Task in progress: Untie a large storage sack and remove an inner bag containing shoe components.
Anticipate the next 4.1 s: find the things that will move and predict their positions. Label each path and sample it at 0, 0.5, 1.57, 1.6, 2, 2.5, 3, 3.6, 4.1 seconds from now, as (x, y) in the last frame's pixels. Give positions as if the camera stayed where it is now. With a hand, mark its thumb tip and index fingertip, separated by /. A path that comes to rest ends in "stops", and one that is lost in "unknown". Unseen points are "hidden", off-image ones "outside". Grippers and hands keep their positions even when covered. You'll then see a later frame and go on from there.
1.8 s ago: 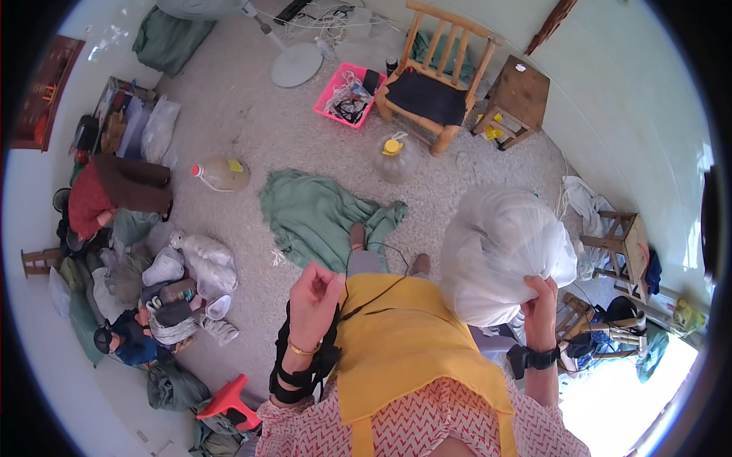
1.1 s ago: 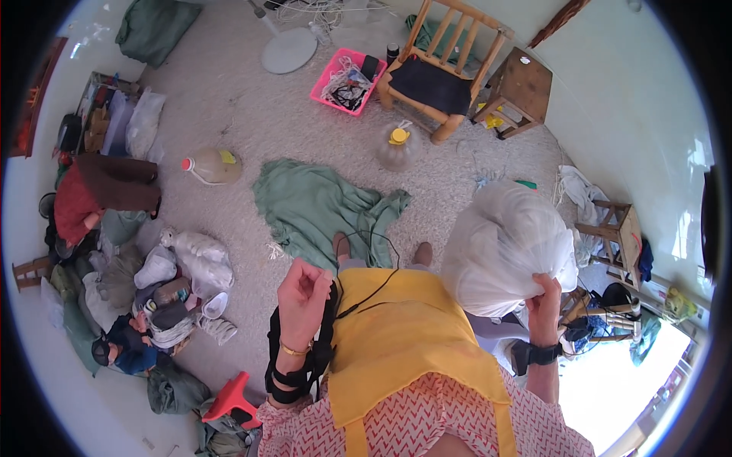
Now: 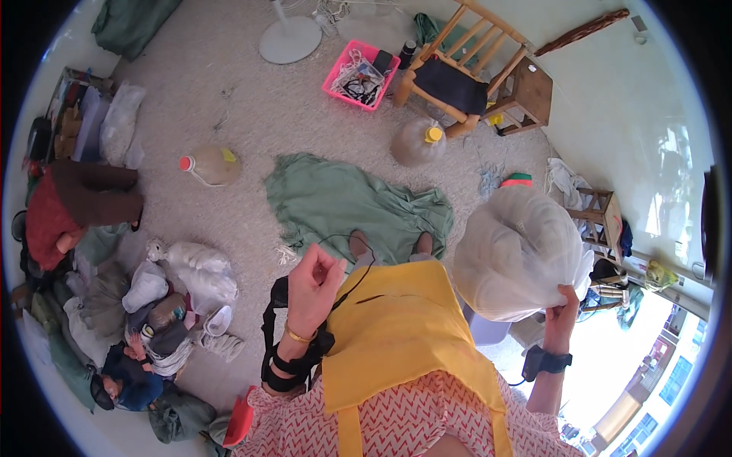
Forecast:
white plastic bag of shoe components: (518, 252) (512, 248) (531, 172) (533, 170) (542, 110) (499, 76) (461, 44) (401, 63) (366, 156)
left hand: (343, 260)/(333, 268) (390, 247)/(378, 257) (431, 194)/(424, 208) (429, 190)/(421, 204) (424, 163)/(418, 178) (464, 146)/(466, 161) (500, 189)/(505, 201) (511, 219)/(513, 230) (522, 212)/(525, 220)
right hand: (566, 285)/(561, 286) (564, 268)/(561, 268) (592, 163)/(590, 163) (592, 158)/(590, 158) (607, 98)/(603, 96) (551, 37)/(549, 36) (507, 8)/(495, 5) (439, 24)/(430, 24) (400, 164)/(396, 166)

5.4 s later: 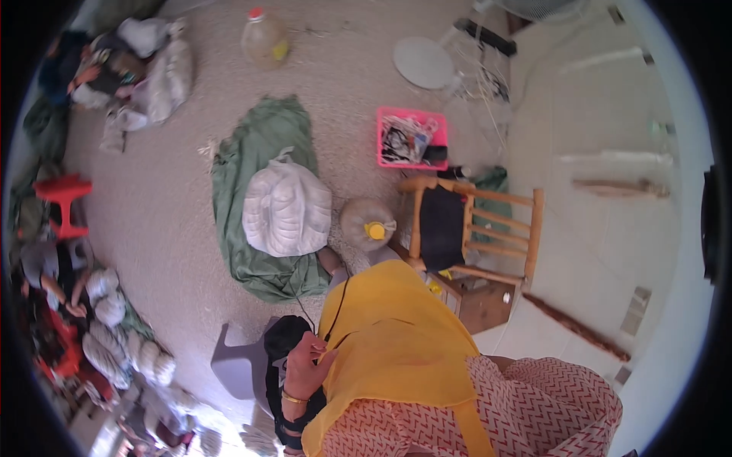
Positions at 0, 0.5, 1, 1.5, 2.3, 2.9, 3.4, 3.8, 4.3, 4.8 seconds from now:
left hand: (336, 352)/(322, 346) (321, 347)/(308, 336) (305, 336)/(297, 323) (304, 327)/(298, 315) (303, 326)/(297, 319) (305, 334)/(298, 328) unknown
right hand: (474, 354)/(476, 353) (420, 375)/(419, 375) (397, 390)/(392, 387) (413, 368)/(409, 364) (401, 423)/(384, 441) (505, 347)/(500, 346) (624, 326)/(622, 291) (632, 321)/(632, 275) (644, 310)/(642, 280) (638, 263)/(630, 234)

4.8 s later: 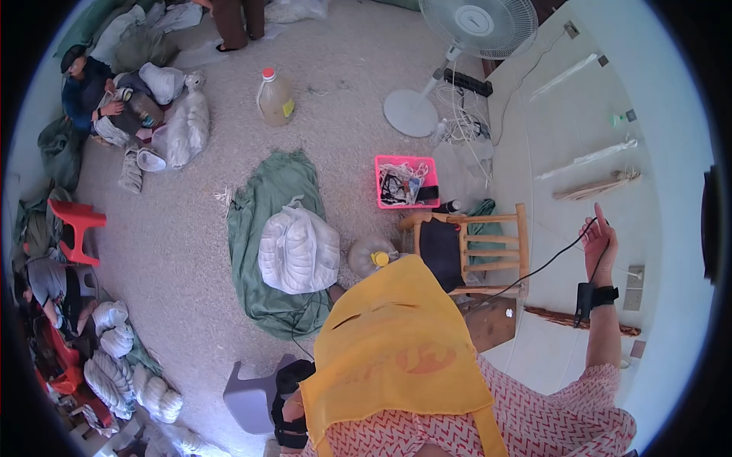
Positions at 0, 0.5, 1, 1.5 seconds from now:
left hand: (324, 378)/(311, 383) (344, 385)/(330, 394) (408, 370)/(395, 389) (446, 357)/(437, 380)
right hand: (609, 223)/(596, 205) (594, 188)/(579, 175) (524, 179)/(522, 190) (567, 228)/(573, 230)

